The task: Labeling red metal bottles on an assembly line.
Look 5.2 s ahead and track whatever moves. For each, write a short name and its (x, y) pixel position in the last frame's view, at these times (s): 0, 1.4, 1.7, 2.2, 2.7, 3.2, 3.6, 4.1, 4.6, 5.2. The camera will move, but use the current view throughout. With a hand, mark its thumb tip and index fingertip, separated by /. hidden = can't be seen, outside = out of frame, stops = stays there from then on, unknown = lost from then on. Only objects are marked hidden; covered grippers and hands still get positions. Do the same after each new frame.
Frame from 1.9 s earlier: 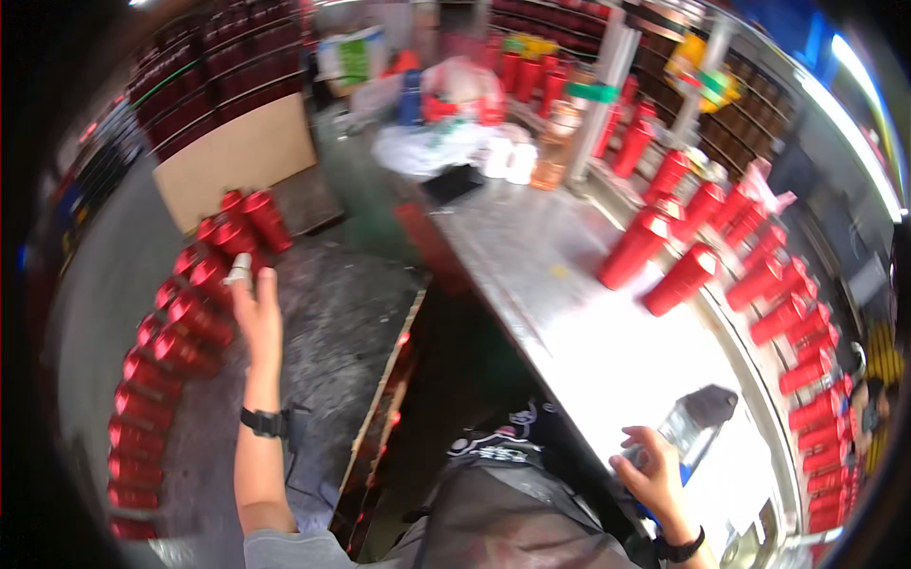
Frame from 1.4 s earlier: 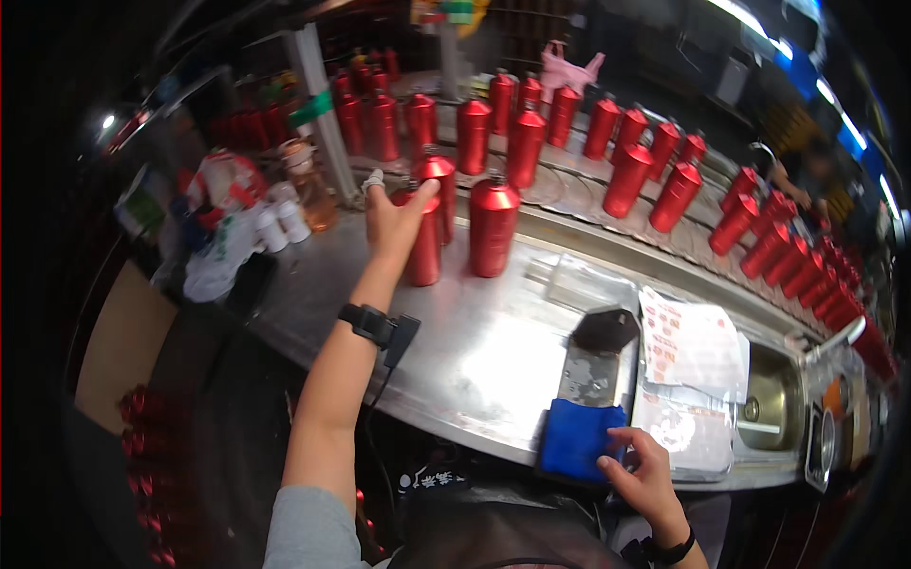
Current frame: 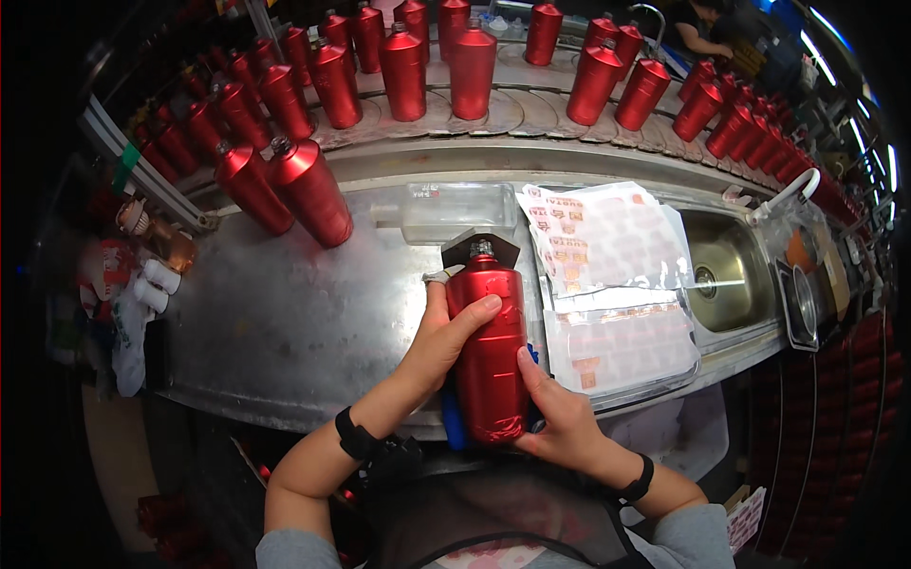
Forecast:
red metal bottle: (285, 102) (285, 102) (285, 102) (494, 54) (528, 62) (491, 43) (235, 249) (200, 282) (173, 268) (173, 268)
red metal bottle: (336, 85) (336, 85) (336, 85) (538, 52) (563, 56) (601, 71) (467, 45) (230, 264) (221, 279) (231, 276)
small dark blue squeegee: hidden (614, 235) (551, 119) (549, 84) (590, 90) (640, 108) (601, 94) (261, 272) (259, 284) (525, 101)
left hand: (495, 298)/(472, 276) (418, 237)/(395, 199) (425, 119)/(397, 101) (502, 24)/(464, 23) (540, 37)/(518, 39) (518, 6)/(505, 16) (203, 189)/(210, 183) (170, 244)/(167, 241) (186, 256)/(180, 235) (196, 245)/(195, 236)
right hand: (508, 428)/(524, 350) (577, 193)/(592, 160) (517, 82)/(552, 51) (524, 55)/(562, 46) (564, 59)/(595, 52) (614, 71)/(641, 67) (516, 58)/(532, 26) (205, 274)/(229, 209) (215, 306)/(212, 216) (471, 80)/(495, 55)

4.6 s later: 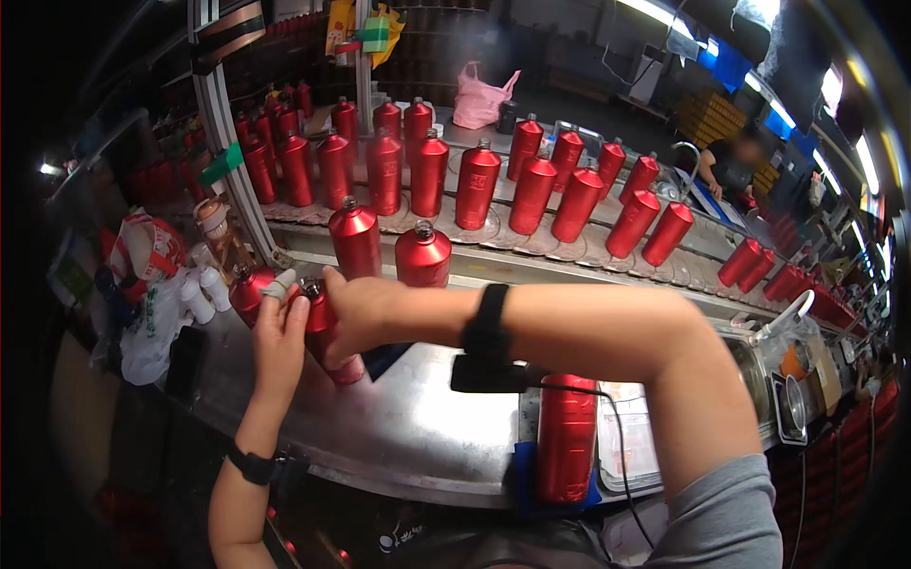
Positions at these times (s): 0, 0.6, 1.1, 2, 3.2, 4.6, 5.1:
red metal bottle: (327, 336) (336, 327) (330, 338) (331, 341) (301, 327) stops
red metal bottle: (477, 186) (477, 186) (576, 206) (634, 225) (369, 397) (356, 378) (356, 378)
red metal bottle: (384, 174) (384, 174) (384, 174) (384, 174) (625, 226) (535, 389) (295, 463)
small dark blue squeegee: (386, 358) (624, 254) (575, 219) (641, 245) (636, 224) hidden (659, 408)
left hand: (300, 300)/(291, 272) (307, 290)/(303, 279) (299, 306)/(293, 291) (294, 309)/(288, 294) (409, 418)/(328, 363) (423, 474)/(328, 402) (351, 486)/(252, 435)
right hand: (335, 366)/(338, 270) (589, 226)/(607, 207) (560, 189)/(591, 182) (629, 211)/(655, 208) (626, 196)/(648, 199) (605, 427)/(611, 330) (614, 376)/(601, 317)

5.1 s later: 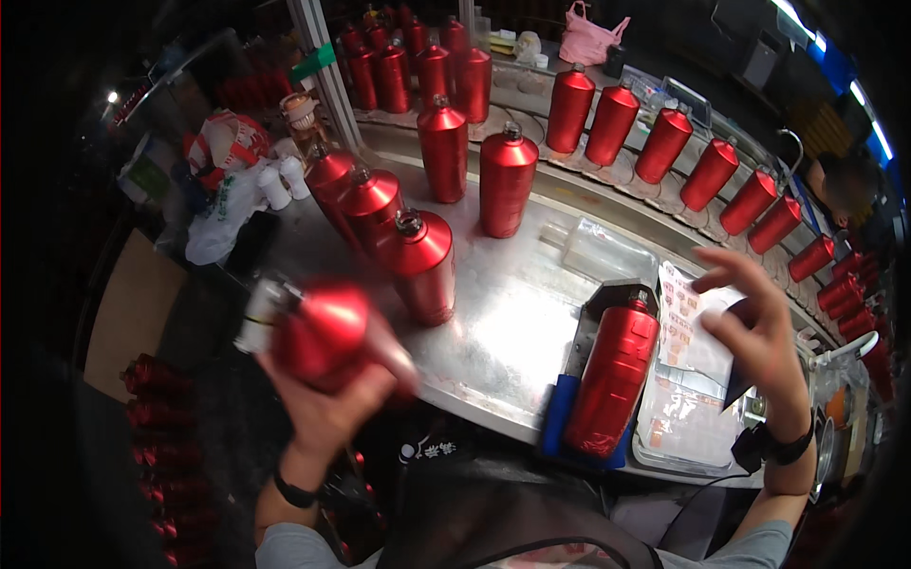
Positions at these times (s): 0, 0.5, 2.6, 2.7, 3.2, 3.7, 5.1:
red metal bottle: (612, 377) (612, 377) (612, 377) (612, 377) (612, 377) (611, 371) (600, 363)
red metal bottle: (337, 341) (286, 229) (308, 221) stops
clear label with gold lettering: hidden hidden (745, 321) (752, 333) (752, 393) (731, 377) (617, 333)
small dark blue squeegee: (739, 384) (731, 412) (754, 356) (763, 374) (751, 425) (743, 423) (655, 357)
left hand: (388, 372)/(298, 296) (305, 217)/(257, 205) (537, 329)/(534, 278) (531, 326)/(527, 278) (550, 331)/(551, 293) (621, 361)/(597, 302) (610, 347)/(588, 301)
right hand: (705, 329)/(705, 260) (727, 365)/(727, 358) (760, 321)/(763, 322) (767, 337)/(770, 341) (754, 403)/(759, 406) (749, 380)/(753, 381) (631, 306)/(637, 311)

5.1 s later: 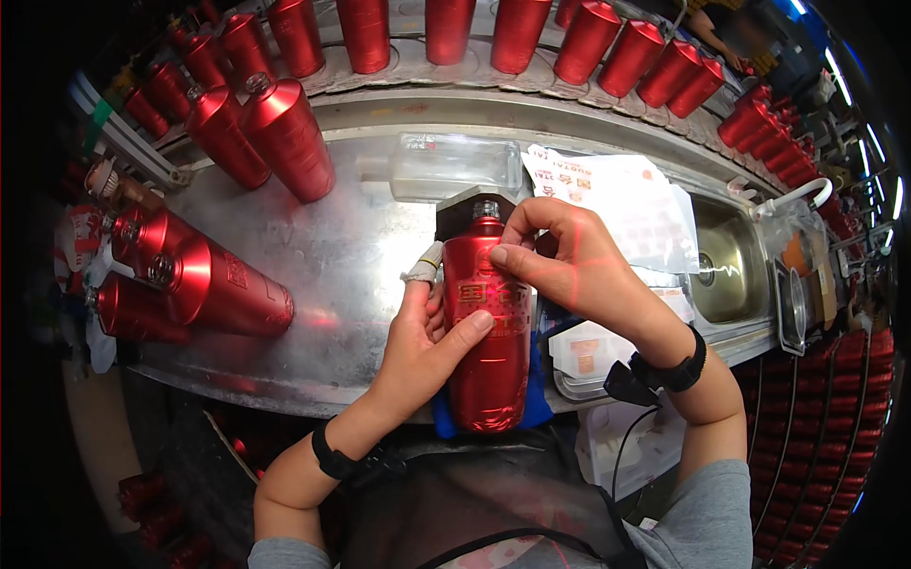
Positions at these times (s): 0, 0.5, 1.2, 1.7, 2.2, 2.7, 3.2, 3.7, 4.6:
small dark blue squeegee: (555, 313) (550, 311) (547, 326) (537, 347) (534, 343) (533, 333) (532, 331) hidden hidden
left hand: (487, 315)/(449, 250) (480, 316)/(445, 249) (470, 314)/(441, 249) (476, 322)/(443, 253) (474, 319)/(442, 250) (462, 270)/(444, 231) (465, 254)/(456, 221) (471, 248)/(470, 225) (467, 250)/(467, 225)
right hand: (499, 255)/(514, 253) (492, 253)/(509, 252) (502, 248)/(514, 237) (494, 296)/(514, 238) (490, 286)/(510, 238) (486, 266)/(507, 240) (487, 254)/(502, 239) stops

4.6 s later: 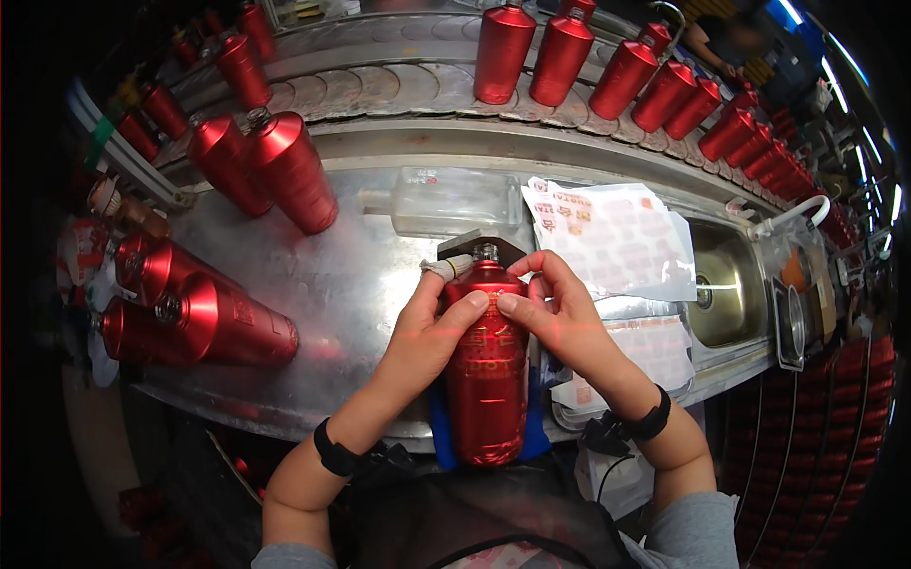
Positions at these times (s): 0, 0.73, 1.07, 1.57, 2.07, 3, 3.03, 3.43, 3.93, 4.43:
left hand: (481, 292)/(479, 266) (482, 292)/(480, 266) (487, 297)/(481, 266) (479, 331)/(453, 281) (484, 330)/(455, 280) (491, 372)/(456, 298) (492, 374)/(456, 298) (513, 345)/(460, 273) stops
right hand: (501, 298)/(513, 277) (512, 297)/(515, 280) (505, 306)/(515, 278) (507, 341)/(526, 276) (512, 333)/(526, 277) (514, 372)/(541, 285) (514, 372)/(541, 285) (521, 342)/(532, 289) (523, 334)/(527, 292) (522, 332)/(525, 292)

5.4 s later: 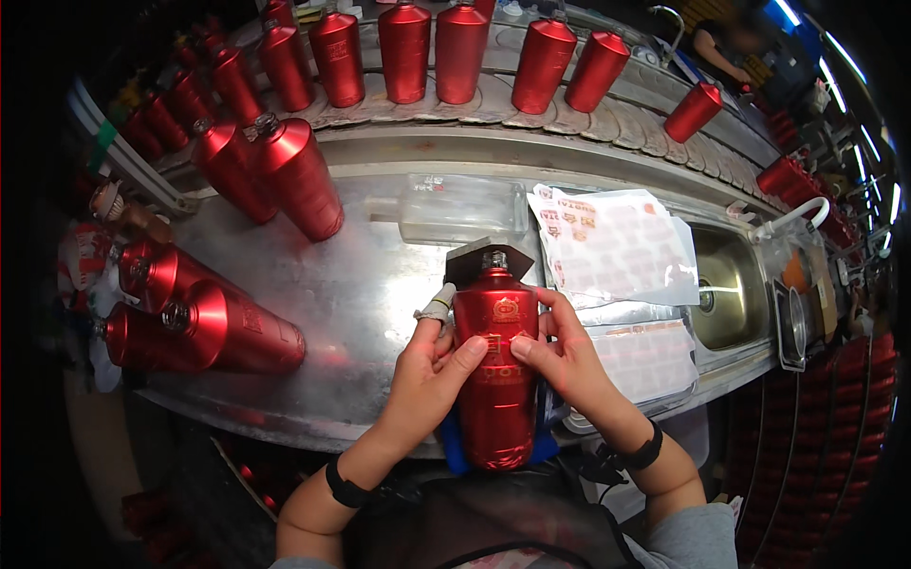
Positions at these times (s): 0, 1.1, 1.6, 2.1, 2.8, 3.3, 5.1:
left hand: (482, 339)/(456, 290) (482, 332)/(456, 288) (485, 330)/(449, 279) (487, 334)/(452, 285) (500, 363)/(461, 303) (502, 364)/(460, 301) (497, 369)/(462, 302)
right hand: (510, 344)/(527, 292) (500, 344)/(522, 293) (522, 327)/(523, 298) (531, 332)/(529, 297) (517, 370)/(529, 318) (540, 361)/(533, 316) (521, 363)/(527, 317)

